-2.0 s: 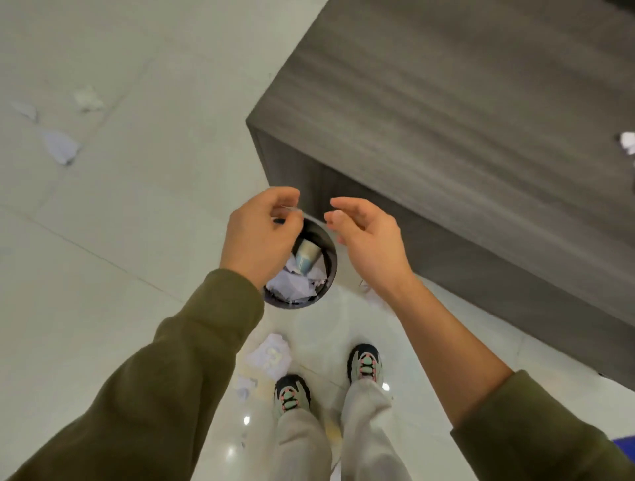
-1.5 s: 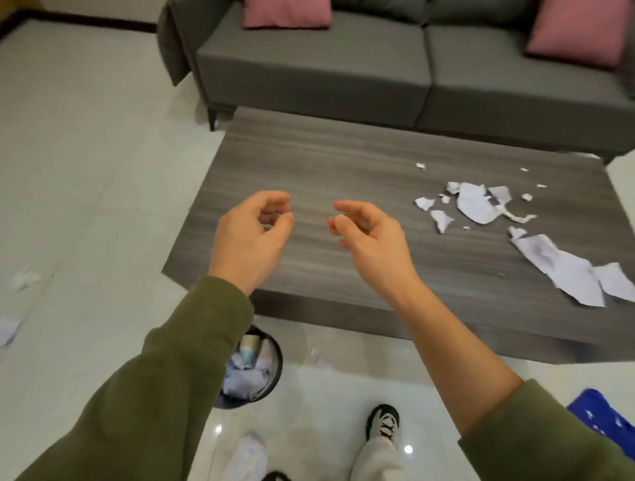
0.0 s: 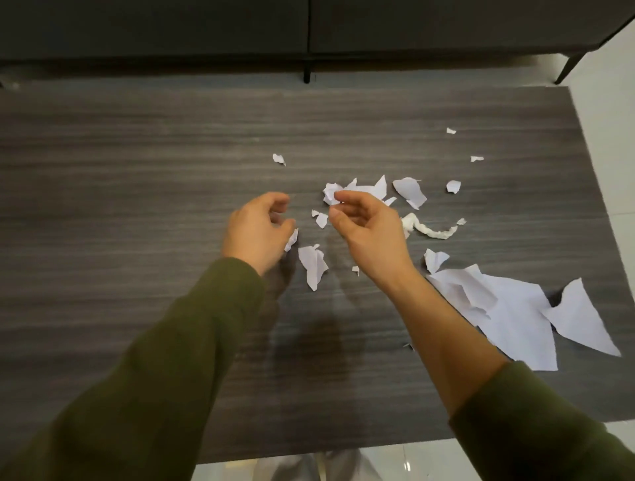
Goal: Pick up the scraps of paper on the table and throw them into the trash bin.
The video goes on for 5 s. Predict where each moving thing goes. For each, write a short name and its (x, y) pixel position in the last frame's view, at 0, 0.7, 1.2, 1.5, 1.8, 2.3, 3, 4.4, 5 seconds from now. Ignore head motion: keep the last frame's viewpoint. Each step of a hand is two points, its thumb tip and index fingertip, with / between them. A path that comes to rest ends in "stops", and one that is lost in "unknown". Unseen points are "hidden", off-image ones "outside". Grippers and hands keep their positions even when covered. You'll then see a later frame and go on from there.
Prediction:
white paper scrap: (292, 239) (284, 202) (313, 94) (306, 147) (322, 184) (329, 130) (355, 182) (337, 181) (357, 231)
tiny white paper scrap: (279, 159) (279, 159) (279, 159) (278, 160) (285, 172) hidden hidden hidden hidden
long creased paper scrap: (314, 266) (314, 266) (314, 266) (314, 266) (314, 266) (314, 266) (314, 266) (315, 266) (336, 236)
left hand: (289, 220)/(288, 200) (277, 197)/(281, 186) (249, 118)/(253, 111) (278, 165)/(277, 143) (282, 163)/(277, 166) (323, 134)/(329, 134) (328, 226)/(319, 214) (322, 260)/(320, 232) (330, 233)/(327, 224)
right hand: (330, 210)/(331, 194) (302, 202)/(304, 189) (315, 110)/(323, 109) (309, 156)/(315, 154) (328, 187)/(329, 188) (326, 133)/(317, 125) (359, 178)/(356, 172) (344, 175)/(337, 167) (358, 227)/(350, 218)

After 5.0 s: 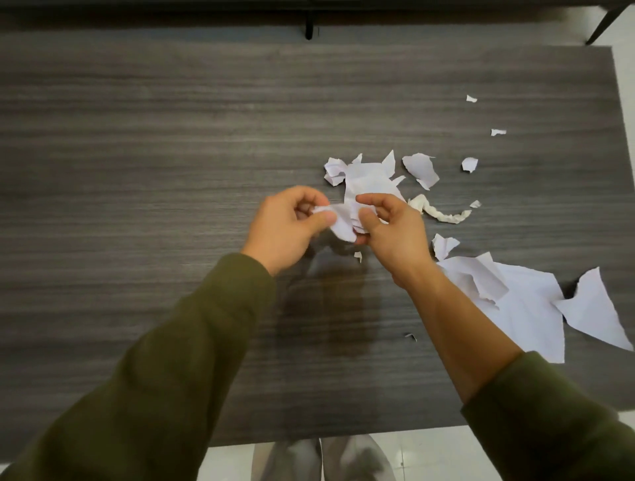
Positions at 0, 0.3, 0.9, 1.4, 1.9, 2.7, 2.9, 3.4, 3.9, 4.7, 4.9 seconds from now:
long creased paper scrap: (338, 220) (353, 184) (412, 183) (397, 191) hidden hidden hidden hidden hidden hidden hidden
broad white paper piece: (370, 182) (370, 182) (370, 182) (370, 182) (370, 182) (392, 188) (396, 197) (392, 202) (387, 223) (383, 216) (398, 209)
left hand: (331, 218)/(328, 208) (349, 175)/(353, 163) (329, 171)/(328, 151) (335, 172)/(330, 171) (381, 170)/(379, 170) (373, 164)/(380, 169) (397, 172)/(410, 165) (319, 179)/(318, 174) (314, 225)/(312, 227) (373, 192)/(378, 193) (351, 161)/(344, 154)
right hand: (363, 210)/(355, 200) (360, 166)/(340, 160) (408, 178)/(406, 169) (393, 192)/(384, 186) (382, 139)/(348, 161) (423, 178)/(427, 194) (416, 138)/(379, 168) (404, 160)/(390, 174) (382, 191)/(380, 200) (378, 191)/(376, 190) (398, 185)/(398, 181)

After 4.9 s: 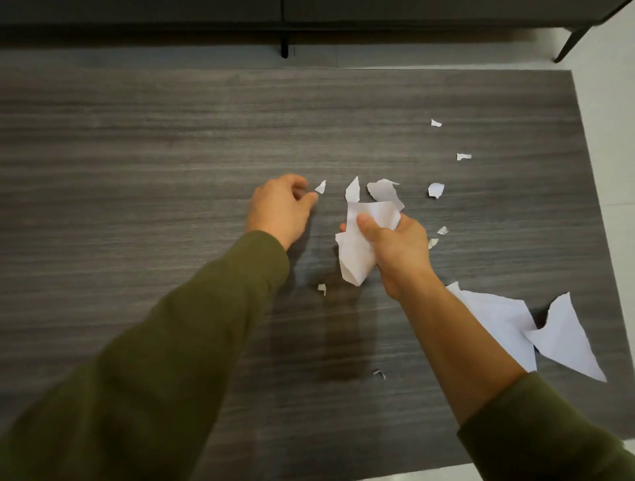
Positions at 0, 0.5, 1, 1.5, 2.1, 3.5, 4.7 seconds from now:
broad white paper piece: (360, 241) (363, 217) outside hidden outside hidden hidden
left hand: (312, 190)/(306, 182) (342, 169)/(341, 170) (106, 215)/(84, 217) outside outside outside (375, 222)/(391, 175)
right hand: (360, 216)/(358, 212) (367, 193)/(367, 192) (115, 201)/(109, 205) outside outside outside (415, 240)/(416, 216)

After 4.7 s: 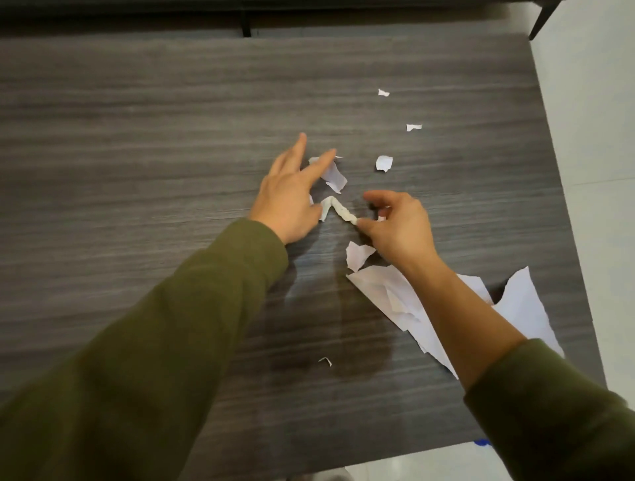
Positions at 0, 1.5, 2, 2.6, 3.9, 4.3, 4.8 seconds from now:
grayish paper scrap: (331, 176) (395, 169) hidden hidden hidden hidden hidden
twisted tissue strip: (338, 208) (410, 182) (399, 147) (445, 111) (412, 194) (384, 198) (389, 223)
left hand: (317, 200)/(330, 147) (367, 163)/(367, 133) (360, 147)/(362, 133) (386, 91)/(382, 86) (242, 200)/(237, 193) (267, 285)/(268, 264) (265, 266)/(272, 272)
right hand: (360, 217)/(362, 192) (404, 168)/(391, 156) (372, 160)/(376, 146) (432, 117)/(418, 123) (381, 207)/(398, 217) (379, 208)/(380, 223) (389, 220)/(383, 245)

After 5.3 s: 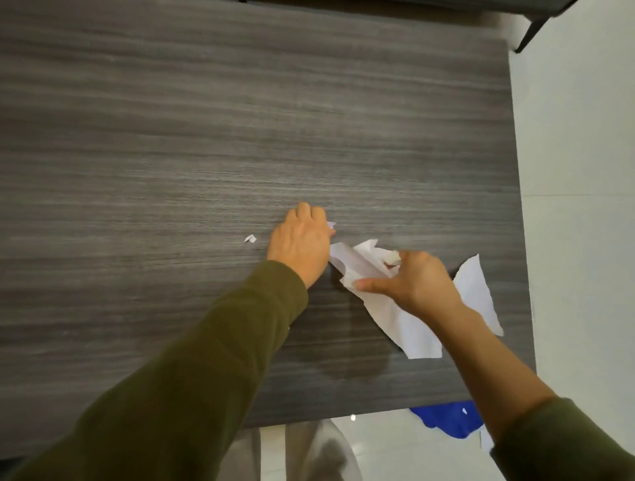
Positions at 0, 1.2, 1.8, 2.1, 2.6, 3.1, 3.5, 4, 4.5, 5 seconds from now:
twisted tissue strip: (393, 259) (322, 218) hidden hidden hidden hidden hidden hidden hidden hidden
folded white paper piece: (359, 263) (305, 216) (422, 239) (455, 298) (459, 296) (476, 282) (440, 280) (456, 234) (297, 129) outside
large torn paper sheet: (407, 325) (407, 325) (407, 325) (407, 325) (383, 280) (399, 313) (398, 327) (398, 298) (276, 284) outside
triangular white paper piece: (477, 293) (477, 293) (477, 293) (477, 293) (407, 295) (417, 283) (413, 261) (419, 216) (243, 121) hidden
thin bent paper sliver: (284, 324) (284, 324) (289, 335) (313, 286) hidden hidden hidden hidden hidden hidden
left hand: (329, 221)/(313, 217) (244, 230)/(244, 240) (290, 328)/(285, 318) (306, 283)/(308, 293) (353, 257)/(351, 283) (392, 266)/(393, 273) (406, 269)/(413, 280) (404, 230)/(414, 239) (243, 157)/(258, 157) unknown
right hand: (354, 281)/(385, 265) (302, 225)/(315, 216) (393, 248)/(397, 268) (432, 306)/(447, 315) (432, 312)/(435, 317) (452, 293)/(462, 294) (416, 291)/(415, 287) (417, 255)/(413, 261) (272, 186)/(268, 210) outside

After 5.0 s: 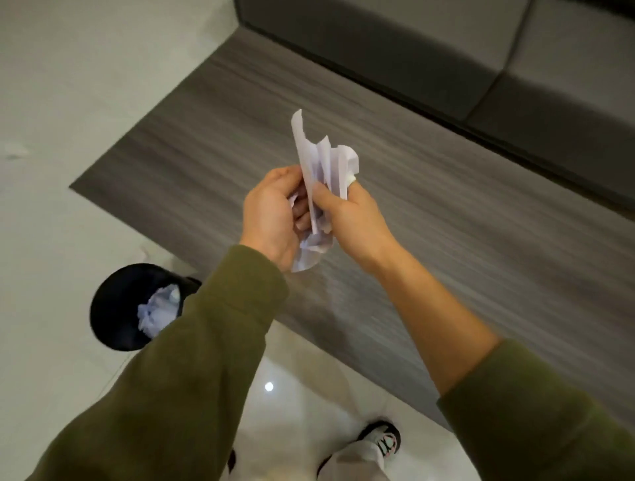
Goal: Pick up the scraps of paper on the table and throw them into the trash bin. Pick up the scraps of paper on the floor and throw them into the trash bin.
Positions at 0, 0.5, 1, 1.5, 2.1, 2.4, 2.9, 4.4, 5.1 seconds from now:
folded white paper piece: (340, 169) (28, 186) (85, 264) hidden hidden hidden hidden hidden hidden
large torn paper sheet: (311, 248) outside (71, 314) hidden hidden hidden hidden hidden hidden
triangular white paper piece: (307, 159) outside (59, 277) (68, 318) (68, 318) (68, 318) (68, 318) hidden hidden
left hand: (303, 178)/(314, 182) outside (58, 279)/(81, 274) (103, 307)/(117, 308) (15, 282)/(30, 277) outside outside unknown
right hand: (311, 188)/(304, 187) outside/(11, 200) (70, 286)/(76, 276) (128, 307)/(147, 298) (59, 264)/(49, 266) outside outside unknown

